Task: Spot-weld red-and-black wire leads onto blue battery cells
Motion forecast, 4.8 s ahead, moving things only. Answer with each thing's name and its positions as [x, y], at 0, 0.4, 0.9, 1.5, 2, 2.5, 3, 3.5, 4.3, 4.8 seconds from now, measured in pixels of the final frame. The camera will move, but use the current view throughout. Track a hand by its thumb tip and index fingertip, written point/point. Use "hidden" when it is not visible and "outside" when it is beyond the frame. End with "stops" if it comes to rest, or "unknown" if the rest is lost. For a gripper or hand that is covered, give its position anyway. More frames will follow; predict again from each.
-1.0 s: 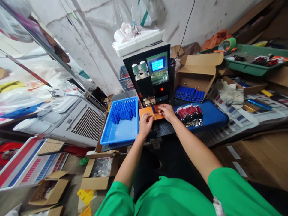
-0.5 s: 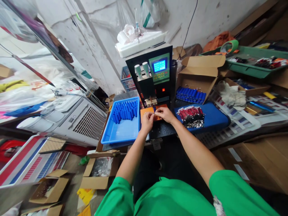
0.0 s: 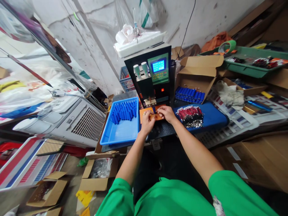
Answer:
blue battery cell: [154, 110] [156, 114] [161, 113] [158, 115] [150, 110] [150, 109] stops
left hand: [153, 117]/[154, 114] [156, 116]/[157, 109] [162, 120]/[160, 113] [158, 117]/[158, 113] [152, 110]/[151, 108] [155, 110]/[152, 109] stops
right hand: [157, 109]/[159, 112] [159, 107]/[161, 109] [161, 105]/[162, 107] [163, 106]/[164, 108] [160, 106]/[162, 108] [158, 106]/[161, 109] [157, 106]/[160, 109] [153, 106]/[156, 109] stops

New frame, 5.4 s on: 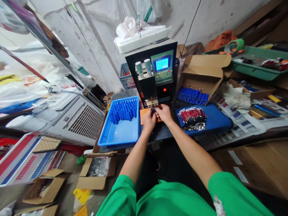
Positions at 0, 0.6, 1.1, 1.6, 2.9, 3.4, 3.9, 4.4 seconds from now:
red-and-black wire lead: hidden hidden hidden hidden hidden [183, 108] [188, 102] [173, 106]
left hand: [155, 112]/[155, 109] [155, 112]/[155, 111] [157, 113]/[156, 110] [156, 112]/[154, 106] [157, 112]/[157, 113] [157, 112]/[157, 113] [157, 112]/[157, 114] [163, 117]/[162, 114]
right hand: [155, 107]/[156, 109] [153, 106]/[156, 109] [155, 111]/[158, 113] [160, 108]/[161, 111] [193, 102]/[193, 104] [183, 106]/[183, 107] [187, 96]/[189, 99] [173, 97]/[176, 100]

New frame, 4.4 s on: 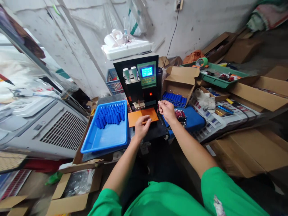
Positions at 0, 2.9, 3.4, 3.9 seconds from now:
red-and-black wire lead: [158, 109] hidden hidden [149, 126]

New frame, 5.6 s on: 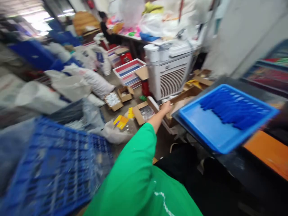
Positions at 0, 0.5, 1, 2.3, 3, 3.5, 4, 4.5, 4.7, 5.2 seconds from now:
blue battery cell: hidden hidden hidden hidden [225, 102] outside outside outside stops
left hand: [170, 106]/[170, 105] [169, 111]/[169, 109] [164, 104]/[165, 104] [283, 184]/outside [229, 111]/[230, 103] outside outside outside outside outside

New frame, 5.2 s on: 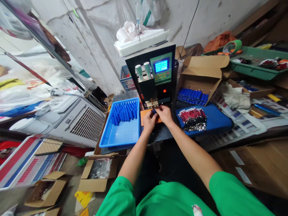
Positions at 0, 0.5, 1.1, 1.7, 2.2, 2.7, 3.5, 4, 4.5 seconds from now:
red-and-black wire lead: [157, 109] [157, 109] [159, 110] [158, 114] [157, 115] [159, 112] [157, 109] stops
left hand: [157, 113]/[157, 111] [157, 113]/[157, 112] [152, 116]/[152, 115] [156, 119]/[156, 120] [155, 119]/[156, 117] [157, 117]/[157, 112] stops
right hand: [155, 108]/[156, 110] [157, 110]/[158, 111] [160, 110]/[162, 113] [158, 113]/[160, 115] [158, 114]/[160, 115] [161, 110]/[164, 112] [157, 107]/[161, 111] unknown

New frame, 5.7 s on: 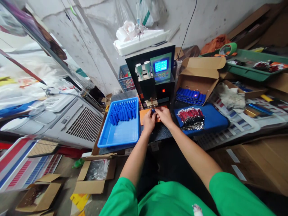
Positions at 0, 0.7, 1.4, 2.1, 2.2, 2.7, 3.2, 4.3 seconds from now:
blue battery cell: [153, 111] [157, 112] [179, 102] [199, 93] [200, 93] hidden hidden hidden
red-and-black wire lead: hidden [155, 111] [178, 100] [200, 90] [200, 89] hidden hidden hidden

